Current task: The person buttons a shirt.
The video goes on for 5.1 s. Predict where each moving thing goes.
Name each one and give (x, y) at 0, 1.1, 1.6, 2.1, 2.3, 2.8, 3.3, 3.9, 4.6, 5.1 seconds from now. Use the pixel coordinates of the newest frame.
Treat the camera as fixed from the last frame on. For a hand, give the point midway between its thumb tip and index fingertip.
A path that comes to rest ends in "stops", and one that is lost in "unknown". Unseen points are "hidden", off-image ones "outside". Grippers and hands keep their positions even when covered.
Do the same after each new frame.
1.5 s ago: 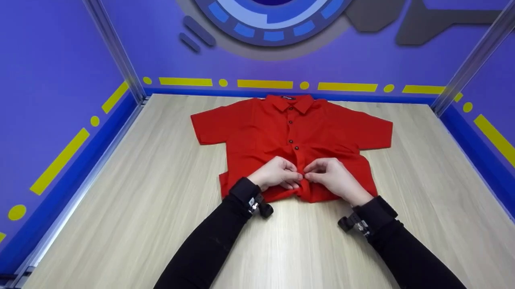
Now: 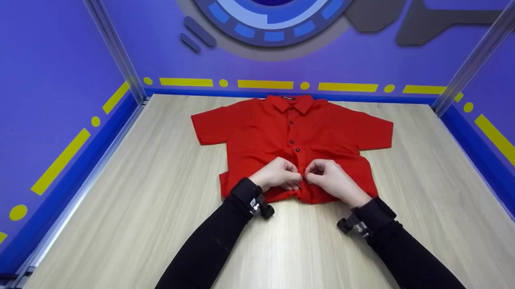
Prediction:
red short-sleeved shirt: (296, 148) (295, 150) (295, 153) (295, 152) (295, 152) (295, 158) (294, 160) (295, 165) stops
left hand: (302, 183) (304, 186) (301, 192) (288, 180) (268, 171) (246, 177) (234, 152) (224, 158) (233, 159) (296, 172)
right hand: (308, 179) (309, 185) (308, 189) (324, 176) (342, 169) (356, 183) (361, 160) unknown

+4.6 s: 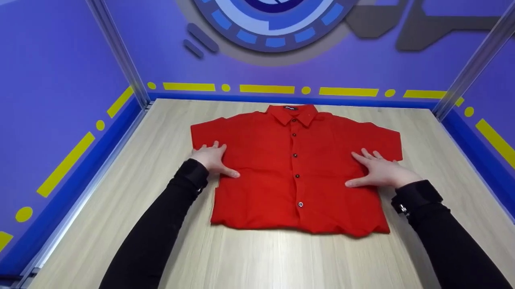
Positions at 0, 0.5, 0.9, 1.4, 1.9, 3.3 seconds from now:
left hand: (234, 162) (297, 175) (308, 193) (306, 206) (310, 215) (381, 250)
right hand: (352, 170) (315, 166) (299, 161) (291, 163) (288, 162) unknown

